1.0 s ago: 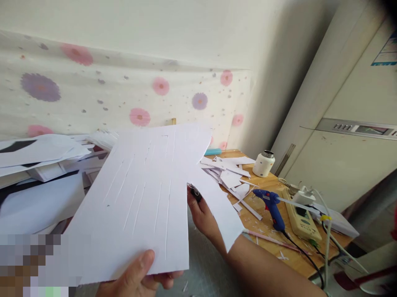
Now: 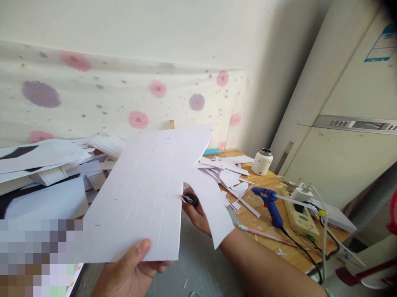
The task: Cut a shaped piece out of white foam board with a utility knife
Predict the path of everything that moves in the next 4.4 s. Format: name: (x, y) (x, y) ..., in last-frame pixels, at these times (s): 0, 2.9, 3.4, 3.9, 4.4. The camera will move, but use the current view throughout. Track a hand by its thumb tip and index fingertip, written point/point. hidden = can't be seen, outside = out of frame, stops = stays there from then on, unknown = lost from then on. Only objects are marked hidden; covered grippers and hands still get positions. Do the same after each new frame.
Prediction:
white foam board with curved tail: (150, 185) (101, 191) (135, 177) (152, 168) (172, 154)
black utility knife: (192, 200) (180, 216) (189, 204) (196, 199) (199, 195)
left hand: (156, 238)/(141, 208) (156, 220)/(160, 222) (163, 233)/(161, 243) (166, 229)/(161, 242) (169, 227)/(176, 213)
right hand: (183, 202)/(178, 206) (165, 216)/(170, 215) (175, 204)/(181, 203) (183, 196)/(185, 194) (190, 188)/(193, 184)

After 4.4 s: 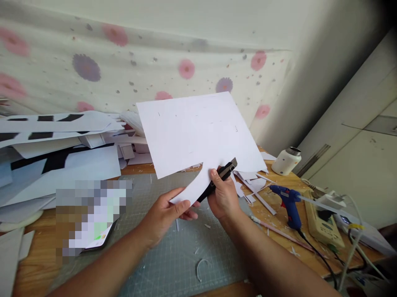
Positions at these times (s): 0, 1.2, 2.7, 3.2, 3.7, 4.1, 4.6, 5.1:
white foam board with curved tail: (197, 134) (230, 124) (234, 141) (228, 129) (226, 128) (213, 119) (191, 116) (209, 126)
black utility knife: (220, 177) (208, 216) (202, 233) (202, 229) (200, 232) (193, 241) (207, 201) (180, 202)
left hand: (190, 199)/(194, 190) (168, 185)/(172, 184) (171, 187)/(177, 186) (172, 187)/(176, 186) (172, 187)/(175, 190) (171, 186)/(174, 184) (168, 186)/(166, 206) (168, 190)/(175, 181)
right hand: (211, 169)/(214, 167) (189, 191)/(188, 184) (177, 197)/(184, 194) (179, 193)/(185, 192) (177, 194)/(183, 193) (168, 213)/(173, 207) (193, 187)/(199, 195) (165, 214)/(178, 213)

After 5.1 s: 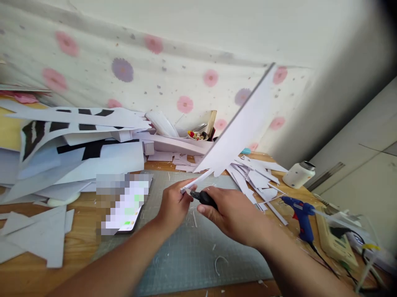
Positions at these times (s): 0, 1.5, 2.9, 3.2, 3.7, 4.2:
white foam board with curved tail: (236, 134) (243, 144) (245, 147) (248, 146) (243, 139) (243, 137)
black utility knife: (208, 200) (210, 197) (218, 187) (228, 182) (220, 183) (226, 178)
right hand: (197, 208)/(204, 209) (205, 200)/(216, 202) (212, 193)/(224, 191) (224, 186)/(235, 185) (216, 189)/(227, 187) (221, 184)/(232, 180)

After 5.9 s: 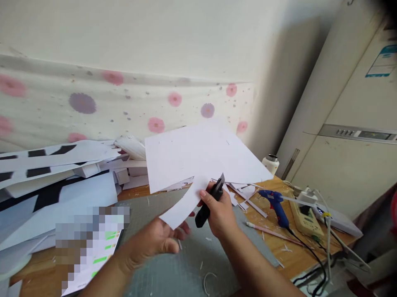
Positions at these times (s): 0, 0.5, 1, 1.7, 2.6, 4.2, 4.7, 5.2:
white foam board with curved tail: (202, 154) (166, 167) (162, 169) (192, 156) (184, 168) (180, 239) (183, 231) (181, 234)
black utility knife: (210, 202) (198, 221) (195, 226) (208, 209) (218, 257) (272, 236) (259, 222) (277, 242)
left hand: (182, 241)/(190, 212) (177, 203)/(184, 199) (174, 202)/(176, 200) (178, 204)/(176, 212) (161, 230)/(153, 233) outside outside outside/(219, 289)
right hand: (199, 190)/(200, 189) (187, 212)/(189, 212) (183, 217)/(187, 217) (199, 199)/(201, 196) (203, 239)/(201, 221) (254, 213)/(252, 213) (244, 230)/(246, 213) (294, 249)/(262, 220)

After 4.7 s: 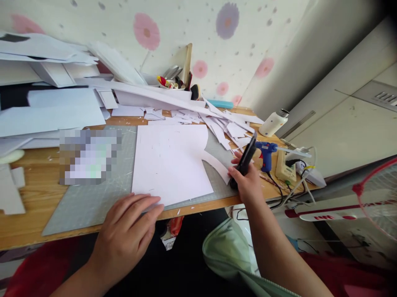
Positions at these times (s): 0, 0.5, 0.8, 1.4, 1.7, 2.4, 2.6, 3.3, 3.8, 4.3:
white foam board with curved tail: (171, 160) (170, 159) (167, 158) (162, 160) stops
black utility knife: (244, 163) (257, 175) (252, 176) (242, 183) (236, 184) (229, 185) (228, 185) (229, 186) (235, 184) (250, 186)
left hand: (149, 218)/(163, 208) (184, 214)/(196, 198) (184, 212)/(185, 201) (178, 211)/(184, 198) (176, 209)/(185, 198) (176, 210)/(185, 198) (175, 209)/(185, 197) (174, 209)/(185, 198) (175, 208)/(184, 198) (178, 213)/(186, 200)
right hand: (228, 167)/(234, 155) (272, 180)/(249, 159) (259, 192)/(246, 163) (222, 184)/(224, 172) (220, 185)/(216, 173) (201, 181)/(205, 189) (200, 181)/(204, 189) (202, 182)/(208, 191) (211, 179)/(217, 189) (231, 178)/(230, 184)

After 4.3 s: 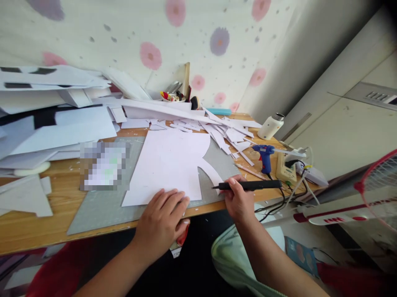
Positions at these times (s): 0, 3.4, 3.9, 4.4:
black utility knife: (248, 186) (241, 179) (244, 181) hidden
right hand: (230, 178)/(231, 185) (225, 185)/(224, 177) (223, 180)/(226, 179) unknown

